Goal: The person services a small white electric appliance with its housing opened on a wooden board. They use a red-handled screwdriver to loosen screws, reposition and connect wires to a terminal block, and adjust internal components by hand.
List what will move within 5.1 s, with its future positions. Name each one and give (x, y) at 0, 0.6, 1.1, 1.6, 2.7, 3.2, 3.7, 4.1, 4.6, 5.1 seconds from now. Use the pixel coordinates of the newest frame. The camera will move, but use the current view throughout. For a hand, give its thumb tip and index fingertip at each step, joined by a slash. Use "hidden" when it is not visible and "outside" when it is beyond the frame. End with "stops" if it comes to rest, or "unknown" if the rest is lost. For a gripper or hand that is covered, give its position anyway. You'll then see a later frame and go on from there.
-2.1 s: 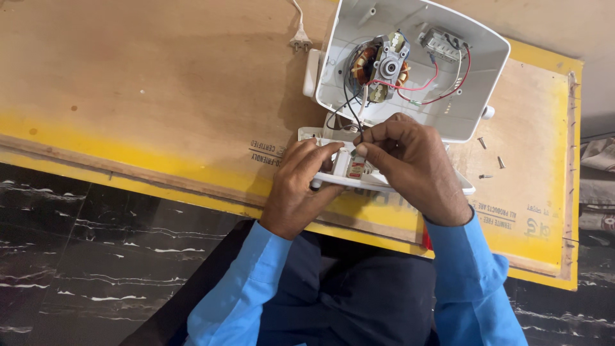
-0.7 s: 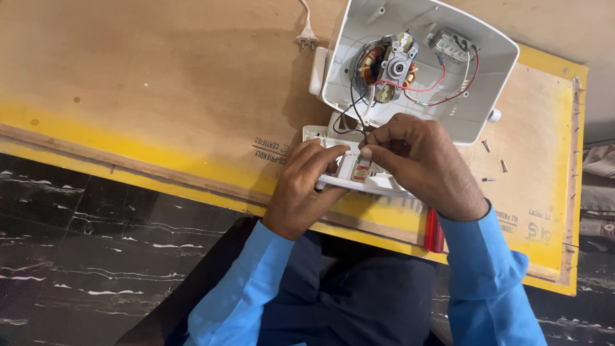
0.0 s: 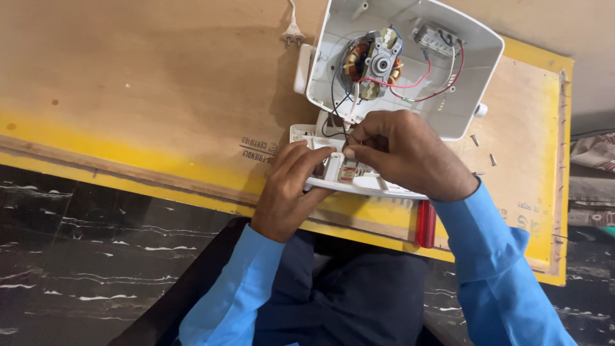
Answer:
white appliance housing with motor: (404, 67) (404, 67) (404, 67) (404, 67) (404, 67) (404, 67) (404, 67) (404, 67) (404, 67) (385, 73)
left hand: (333, 189)/(328, 149) (333, 181)/(330, 142) (332, 181)/(328, 141) (315, 171)/(314, 140) (332, 200)/(331, 196) outside outside (457, 290)/(480, 284) (367, 22)/outside (353, 16)/(343, 6)
right hand: (349, 154)/(355, 154) (350, 148)/(357, 146) (347, 151)/(351, 149) (401, 187)/(421, 146) (409, 217)/(434, 194) (411, 204)/(428, 192) (405, 203)/(424, 194) (403, 207)/(423, 191) (403, 193)/(423, 182) (408, 194)/(425, 185)

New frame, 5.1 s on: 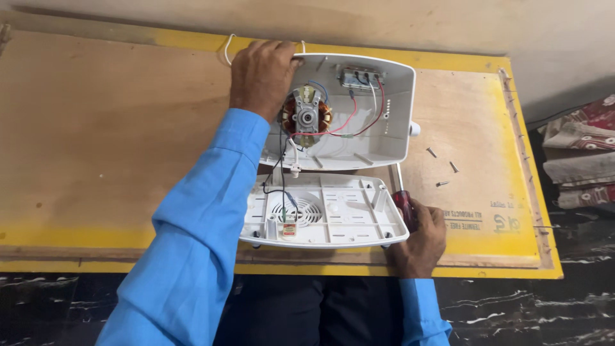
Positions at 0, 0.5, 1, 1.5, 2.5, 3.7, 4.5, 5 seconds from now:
dark red wire: (377, 118) (377, 118) (377, 118) (377, 118) (379, 118) (371, 129) stops
right hand: (394, 211)/(410, 198) (442, 206)/(420, 201) (449, 162)/(444, 153) (404, 107)/(404, 99) (383, 76)/(391, 75) (365, 80)/(373, 73) (365, 77)/(373, 76) (366, 80)/(374, 79)

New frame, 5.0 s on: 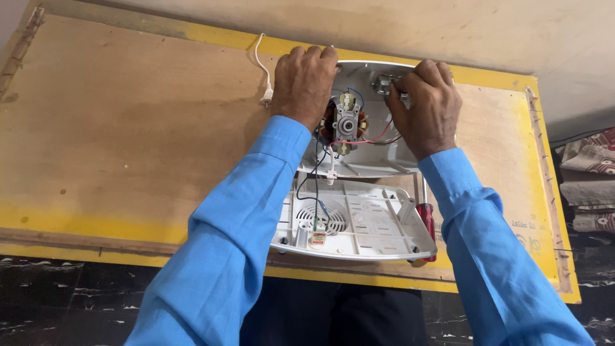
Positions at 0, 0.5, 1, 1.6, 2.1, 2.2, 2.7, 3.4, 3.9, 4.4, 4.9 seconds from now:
dark red wire: (394, 139) (394, 139) (392, 138) (397, 138) (397, 139) (397, 140) (396, 140) (403, 130) (401, 132) (402, 136) (410, 152)
left hand: (335, 70)/(326, 64) (335, 70)/(326, 64) (334, 69)/(324, 63) (348, 67)/(331, 62) (377, 88)/(371, 69) (376, 89)/(370, 70) (382, 90)/(368, 73) (381, 84)/(363, 71) (384, 83)/(365, 72) (383, 80)/(368, 67) (381, 81)/(364, 66)
right hand: (391, 89)/(399, 88) (391, 95)/(399, 90) (406, 100)/(408, 85) (403, 91)/(410, 86) (404, 93)/(410, 88) (402, 94)/(410, 90) (401, 96)/(408, 92) (421, 84)/(419, 83) (409, 85)/(416, 87) (411, 89)/(420, 93) (437, 121)/(445, 114)

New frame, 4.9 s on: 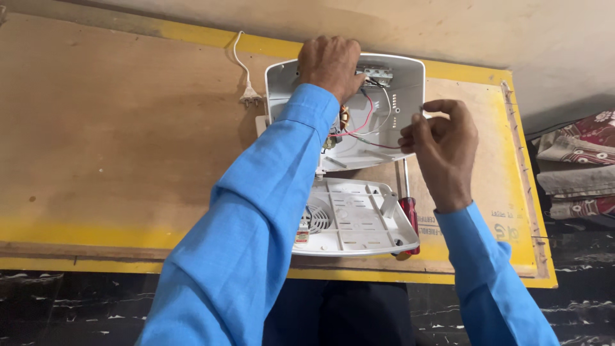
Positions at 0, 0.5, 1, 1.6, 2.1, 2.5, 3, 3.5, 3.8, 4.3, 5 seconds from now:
white appliance housing with motor: (346, 113) (346, 114) (346, 114) (346, 114) (346, 114) (346, 114) (346, 114) (346, 114) (334, 118) (327, 119) (326, 125)
red-handled screwdriver: (407, 204) (407, 204) (407, 204) (407, 204) (407, 204) (407, 204) (399, 201) (439, 208) (453, 198) (450, 154) (400, 134)
dark red wire: (392, 147) (394, 161) (392, 150) (389, 135) stops
white wire with black end: (388, 108) (388, 108) (388, 108) (401, 129) (380, 166) (385, 146) (391, 121) stops
left hand: (363, 77)/(346, 63) (370, 77)/(360, 53) (359, 128)/(357, 106) (371, 208)/(372, 200) (364, 207)/(366, 197) (357, 203)/(355, 197) (358, 179)/(344, 180) (343, 87)/(342, 59) (330, 67)/(322, 53) (319, 67)/(303, 75) (316, 75)/(299, 82)
right hand: (417, 116)/(425, 109) (417, 145)/(426, 124) (384, 123)/(392, 95) (384, 138)/(388, 121) (394, 185)/(367, 167) (448, 140)/(448, 127) (388, 232)/(410, 222) (445, 236)/(439, 229) (480, 227)/(466, 219) (480, 178)/(474, 167) (419, 150)/(422, 138)

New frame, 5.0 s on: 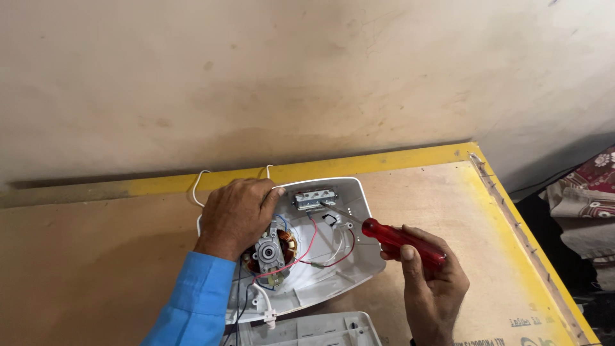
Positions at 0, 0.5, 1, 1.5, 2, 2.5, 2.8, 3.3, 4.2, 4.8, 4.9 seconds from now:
red-handled screwdriver: (380, 232) (372, 231) (372, 236) (376, 236) (368, 231) (365, 234) (349, 235) (324, 242) (322, 240) (353, 238) (362, 240)
left hand: (281, 191)/(268, 199) (283, 195)/(271, 202) (284, 195)/(272, 202) (284, 196)/(272, 202) (284, 197)/(271, 204) (286, 200)/(273, 207) (289, 200)/(277, 206) (301, 195)/(288, 199) stops
right hand: (405, 245)/(406, 227) (397, 249)/(404, 229) (397, 256)/(405, 237) (402, 256)/(411, 237) (394, 254)/(402, 233) (394, 257)/(403, 233) (379, 256)/(388, 228) (361, 255)/(370, 227) (368, 257)/(370, 228) (396, 251)/(408, 227) (404, 249)/(415, 225)

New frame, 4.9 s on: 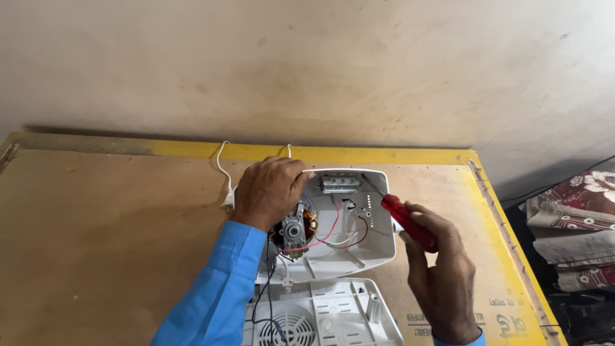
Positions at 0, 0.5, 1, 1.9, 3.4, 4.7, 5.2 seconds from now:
red-handled screwdriver: (395, 207) (397, 203) (395, 206) (388, 211) (363, 216) (418, 210) (414, 204)
right hand: (405, 234)/(419, 213) (407, 227)/(422, 210) (404, 227)/(419, 211) (396, 228)/(410, 212) (375, 233)/(384, 214) (432, 226)/(455, 220) (432, 220)/(453, 210)

